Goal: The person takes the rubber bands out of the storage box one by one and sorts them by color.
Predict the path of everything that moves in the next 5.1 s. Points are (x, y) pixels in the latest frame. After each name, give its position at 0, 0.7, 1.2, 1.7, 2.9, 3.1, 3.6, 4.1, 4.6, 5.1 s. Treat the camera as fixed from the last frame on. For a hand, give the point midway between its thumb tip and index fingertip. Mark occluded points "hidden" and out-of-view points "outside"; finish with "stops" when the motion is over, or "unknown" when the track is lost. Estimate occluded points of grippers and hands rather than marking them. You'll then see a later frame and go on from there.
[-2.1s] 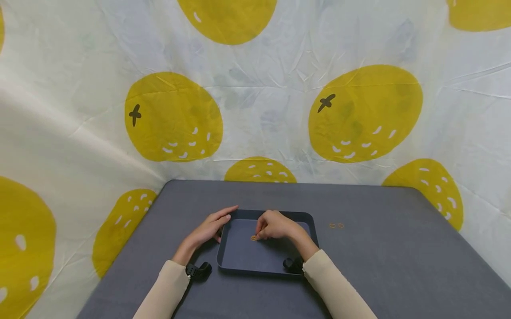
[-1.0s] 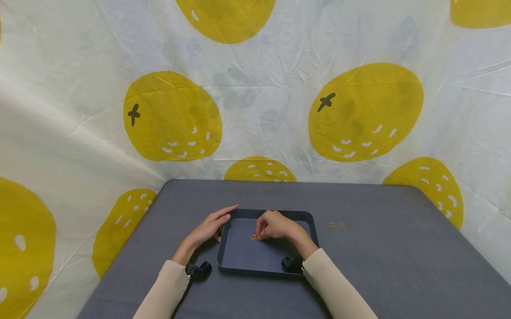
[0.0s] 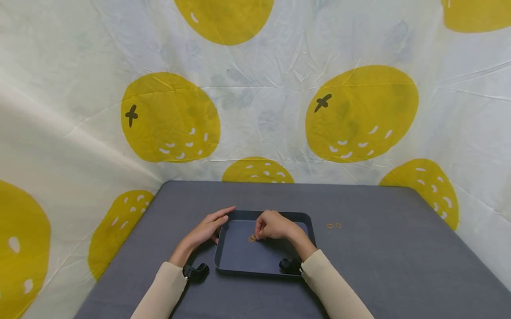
yellow rubber band: (253, 237) (259, 227) (262, 224) (271, 221) (318, 214) (324, 213) (335, 212) (345, 217) (347, 223) (347, 223)
right hand: (263, 238) (266, 231) (270, 227) (278, 225) (326, 220) (332, 219) (344, 218) (356, 224) (356, 229) (356, 228)

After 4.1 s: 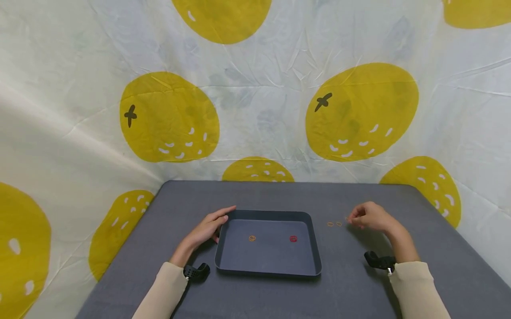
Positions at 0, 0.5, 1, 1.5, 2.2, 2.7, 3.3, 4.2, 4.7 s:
right hand: (357, 224) (356, 230) (356, 229) (356, 229) (356, 228) (355, 228) (354, 224) (331, 212) (314, 209)

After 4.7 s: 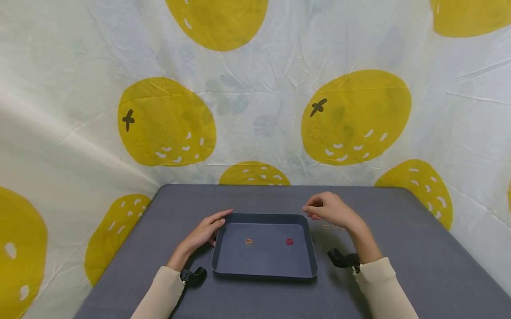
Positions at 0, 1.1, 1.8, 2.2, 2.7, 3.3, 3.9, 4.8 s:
right hand: (310, 213) (268, 222) (257, 234) (256, 238) stops

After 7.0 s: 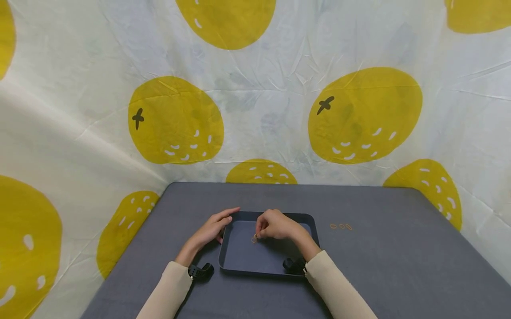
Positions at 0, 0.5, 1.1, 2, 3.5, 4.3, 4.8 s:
yellow rubber band: (255, 237) (259, 231) (263, 225) (306, 223) (358, 223) (358, 227) (358, 227)
right hand: (263, 238) (265, 234) (269, 228) (314, 226) (369, 229) stops

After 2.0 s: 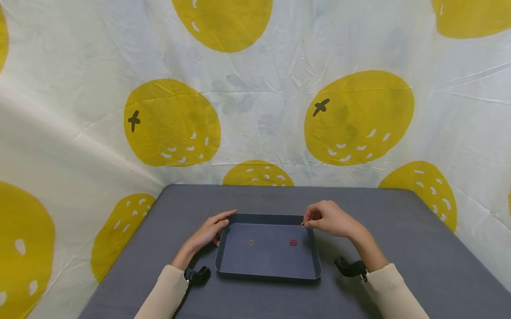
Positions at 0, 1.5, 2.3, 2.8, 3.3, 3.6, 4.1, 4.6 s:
yellow rubber band: (303, 224) (354, 224) (354, 228) stops
right hand: (311, 227) (365, 230) (363, 234) stops

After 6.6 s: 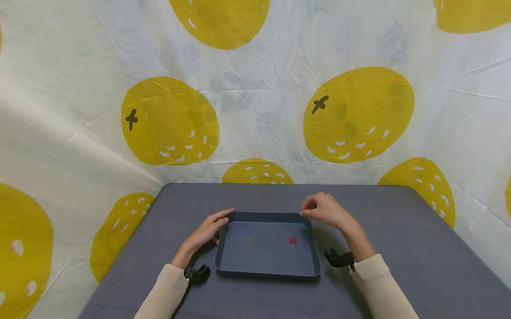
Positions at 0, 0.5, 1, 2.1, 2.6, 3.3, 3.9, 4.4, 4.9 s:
right hand: (306, 215) (280, 217) (265, 224) (260, 239) (256, 241) stops

